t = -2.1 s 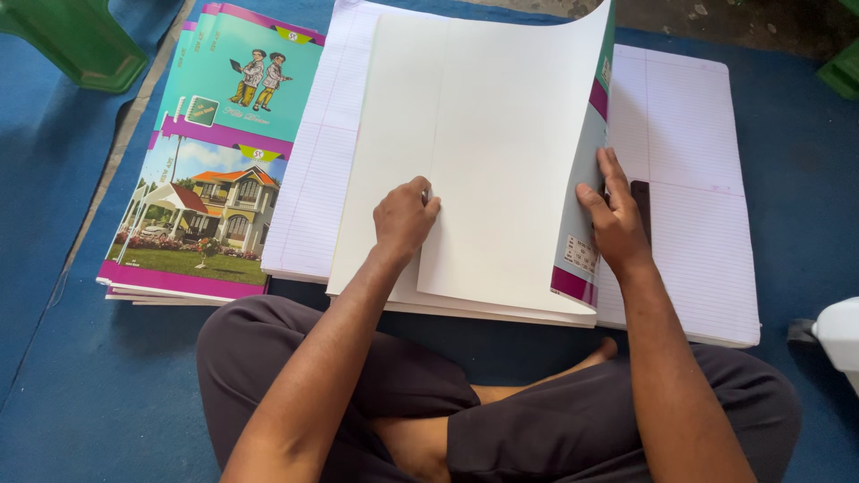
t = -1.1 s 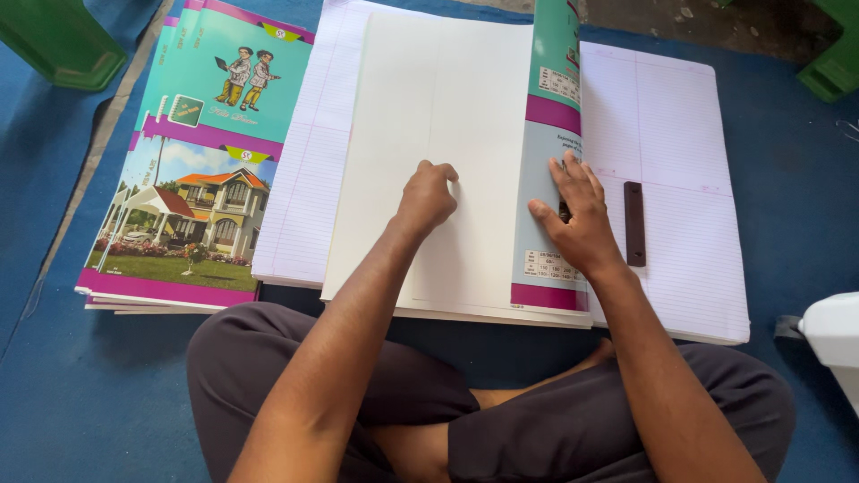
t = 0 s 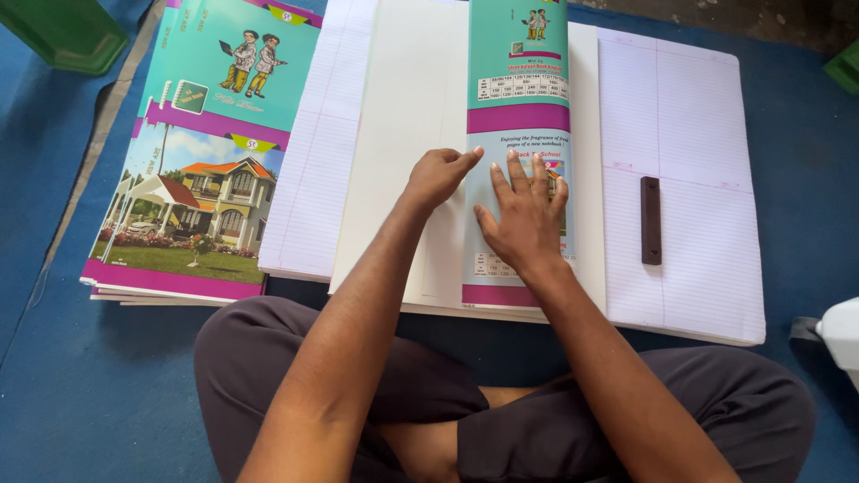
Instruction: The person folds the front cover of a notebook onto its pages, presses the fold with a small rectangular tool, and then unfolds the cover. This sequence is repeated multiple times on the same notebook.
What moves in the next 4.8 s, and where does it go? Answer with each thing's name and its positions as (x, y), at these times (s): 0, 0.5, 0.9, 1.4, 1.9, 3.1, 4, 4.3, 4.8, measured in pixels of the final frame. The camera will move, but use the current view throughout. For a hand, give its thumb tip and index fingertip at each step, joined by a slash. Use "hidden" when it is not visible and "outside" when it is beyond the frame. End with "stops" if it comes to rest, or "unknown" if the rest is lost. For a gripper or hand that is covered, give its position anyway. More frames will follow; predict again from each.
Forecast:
teal and magenta notebook cover sheet: (513, 145) (510, 140) (509, 133) (512, 135) (512, 144) (518, 148) (514, 159) (510, 160) (504, 162)
left hand: (479, 152)/(465, 166) (464, 164)/(461, 173) (456, 160)/(456, 171) (460, 162)/(449, 161) (452, 172)/(441, 165) (449, 169)/(451, 168) (480, 200)/(483, 171) (479, 193)/(478, 156) (478, 188)/(497, 161)
right hand: (479, 210)/(496, 168) (489, 190)/(504, 154) (533, 140)/(552, 103) (536, 145)/(555, 110) (531, 153)/(548, 117) (530, 162)/(549, 130) (518, 181)/(553, 120) (516, 180)/(547, 129) (509, 176)/(539, 133)

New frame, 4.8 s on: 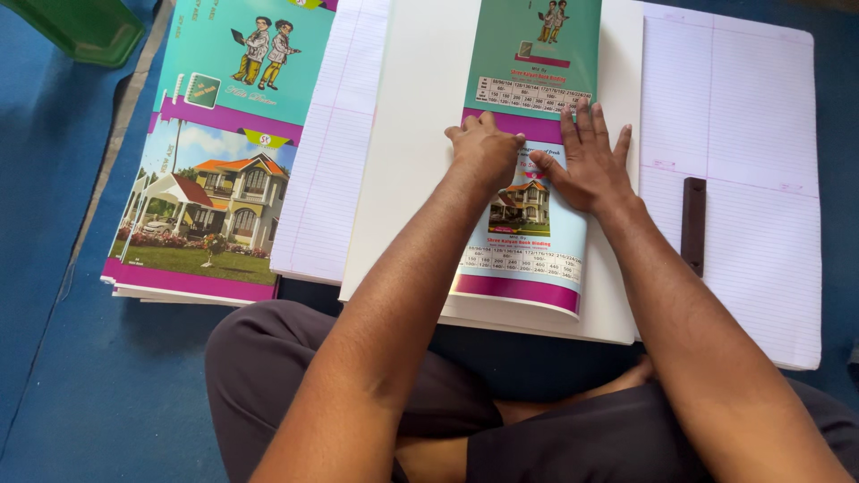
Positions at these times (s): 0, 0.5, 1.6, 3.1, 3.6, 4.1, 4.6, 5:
teal and magenta notebook cover sheet: (529, 141) (530, 143) (520, 136) (536, 152) (541, 170) (542, 186) (546, 190) (540, 174)
dark brown rectangular creasing tool: (694, 225) (694, 225) (661, 170) (581, 99) (593, 63) (602, 35) (609, 18) (602, 52)
left hand: (500, 169)/(521, 140) (502, 168)/(522, 139) (491, 170)/(513, 134) (517, 180)/(527, 152) (521, 208)/(531, 166) (527, 218)/(531, 179) (528, 224)/(532, 183) (518, 236)/(529, 177)
right hand: (533, 156)/(566, 110) (588, 145)/(593, 120) (667, 192)/(679, 157) (596, 115)/(591, 118) (610, 83)/(606, 81) (615, 56)/(614, 56) (640, 64)/(620, 31) (632, 83)/(613, 61)

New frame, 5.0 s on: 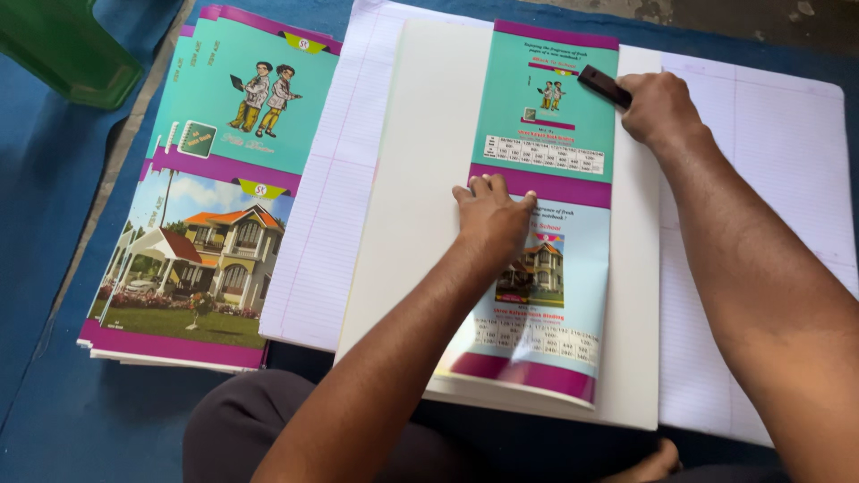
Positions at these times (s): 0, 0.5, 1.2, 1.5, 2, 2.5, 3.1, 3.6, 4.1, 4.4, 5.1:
teal and magenta notebook cover sheet: (541, 195) (538, 171) (531, 148) (533, 143) (529, 141) (524, 137) (516, 130) (510, 131) (504, 133) stops
dark brown rectangular creasing tool: (611, 90) (601, 132) (586, 195) (587, 218) (579, 259) (571, 300) (568, 304) (662, 197) (685, 203) (689, 190) (713, 230)
left hand: (518, 257)/(530, 198) (510, 215)/(523, 166) (492, 192)/(501, 154) (498, 179)/(503, 135) (496, 179)/(500, 131) (486, 177)/(494, 126) (486, 182)/(478, 136) (471, 174)/(472, 133) (468, 185)/(467, 139) (468, 183)/(471, 137) (562, 218)/(506, 170)
right hand: (633, 107)/(615, 84) (622, 149)/(600, 122) (605, 205)/(578, 178) (606, 227)/(574, 197) (598, 258)/(570, 237) (576, 285)/(560, 283) (582, 290)/(558, 280) (646, 221)/(647, 185) (667, 224)/(674, 205) (630, 203)/(645, 183) (571, 178)/(559, 199)

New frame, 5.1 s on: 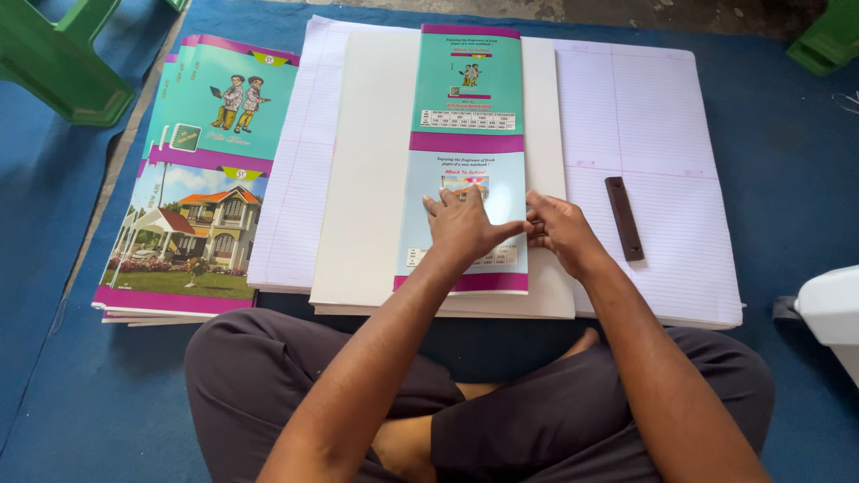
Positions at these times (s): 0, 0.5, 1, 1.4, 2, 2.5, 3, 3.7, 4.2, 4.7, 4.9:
teal and magenta notebook cover sheet: (466, 150) (462, 144) (453, 120) (403, 136) (349, 124) (287, 142) (224, 165) stops
teal and magenta notebook cover sheet: (369, 164) (369, 164) (369, 164) (369, 164) (369, 164) (369, 164) (369, 164) (369, 164) (369, 164) (369, 164) (449, 174)
left hand: (527, 229)/(472, 189) (522, 207)/(488, 167) (481, 173)/(463, 140) (401, 163)/(393, 130) (289, 177)/(287, 148) (226, 196)/(212, 163) (166, 225)/(165, 192) (191, 219)/(184, 191) (352, 196)/(339, 180) (365, 213)/(343, 193) (364, 213)/(344, 194)
right hand: (531, 192)/(525, 213) (569, 170)/(515, 186) (559, 177)/(518, 198) (558, 179)/(522, 199) (559, 182)/(528, 200) (567, 188)/(538, 205) (579, 190)/(547, 206) (582, 196)/(560, 206) (577, 216)/(605, 202) (571, 212)/(594, 205) (578, 213)/(595, 200)

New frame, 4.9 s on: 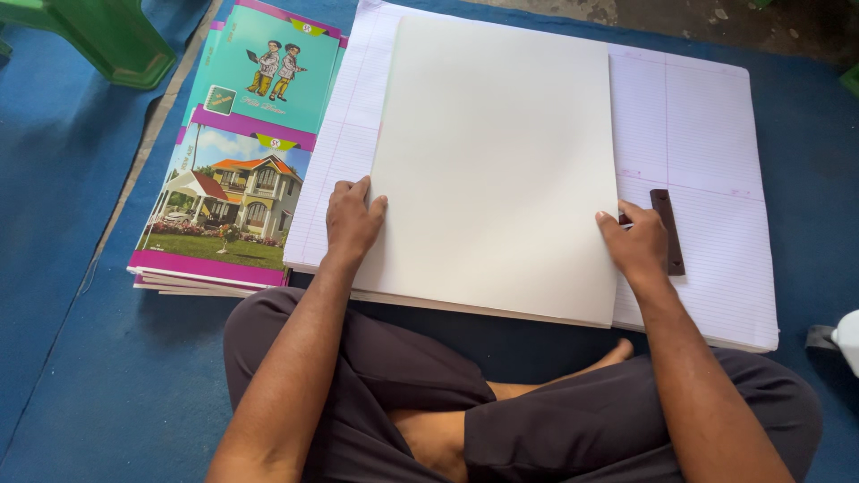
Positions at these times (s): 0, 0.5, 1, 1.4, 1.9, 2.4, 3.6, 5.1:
teal and magenta notebook cover sheet: (494, 161) (498, 158) (499, 156) (521, 159) (558, 163) (539, 165) (533, 155) (519, 155)
left hand: (383, 199)/(364, 178) (379, 193)/(363, 179) (368, 186)/(366, 175) (393, 193)/(386, 173) (425, 200)/(418, 180) (440, 204)/(433, 183) (470, 206)/(477, 189) (471, 200)/(452, 186)
right hand: (599, 217)/(618, 206) (609, 210)/(611, 199) (612, 209)/(616, 196) (650, 195)/(639, 178) (698, 179)/(665, 151) (620, 186)/(641, 146) (525, 208)/(551, 160) (544, 170)/(557, 136)

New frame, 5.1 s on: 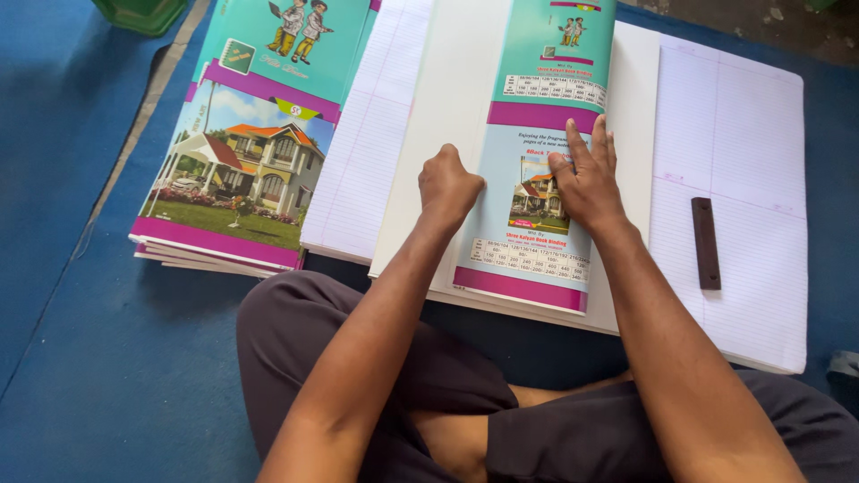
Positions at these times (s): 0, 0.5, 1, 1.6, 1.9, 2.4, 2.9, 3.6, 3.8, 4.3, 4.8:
teal and magenta notebook cover sheet: (541, 137) (539, 135) (538, 135) (536, 137) (532, 140) (529, 145) (525, 153) (520, 151) (518, 151) (511, 145) (505, 142)
dark brown rectangular creasing tool: (706, 243) (706, 243) (706, 243) (706, 243) (706, 243) (706, 243) (706, 243) (706, 243) (706, 243) (686, 246) (678, 241)
left hand: (475, 181)/(456, 166) (461, 175)/(457, 166) (463, 177)/(459, 170) (484, 177)/(487, 175) (497, 173)/(495, 162) (502, 162)/(503, 155) (495, 171)/(499, 161) (491, 167)/(495, 156) (485, 162)/(494, 145) (483, 188)/(497, 144) (476, 200)/(489, 141)
right hand: (552, 156)/(568, 123) (544, 159)/(560, 128) (541, 161)/(558, 131) (535, 164)/(553, 133) (530, 166)/(549, 135) (522, 180)/(558, 113) (517, 187)/(548, 128) (541, 151)/(556, 123) (574, 153)/(589, 134) (654, 211)/(685, 189) (661, 259)/(688, 222)

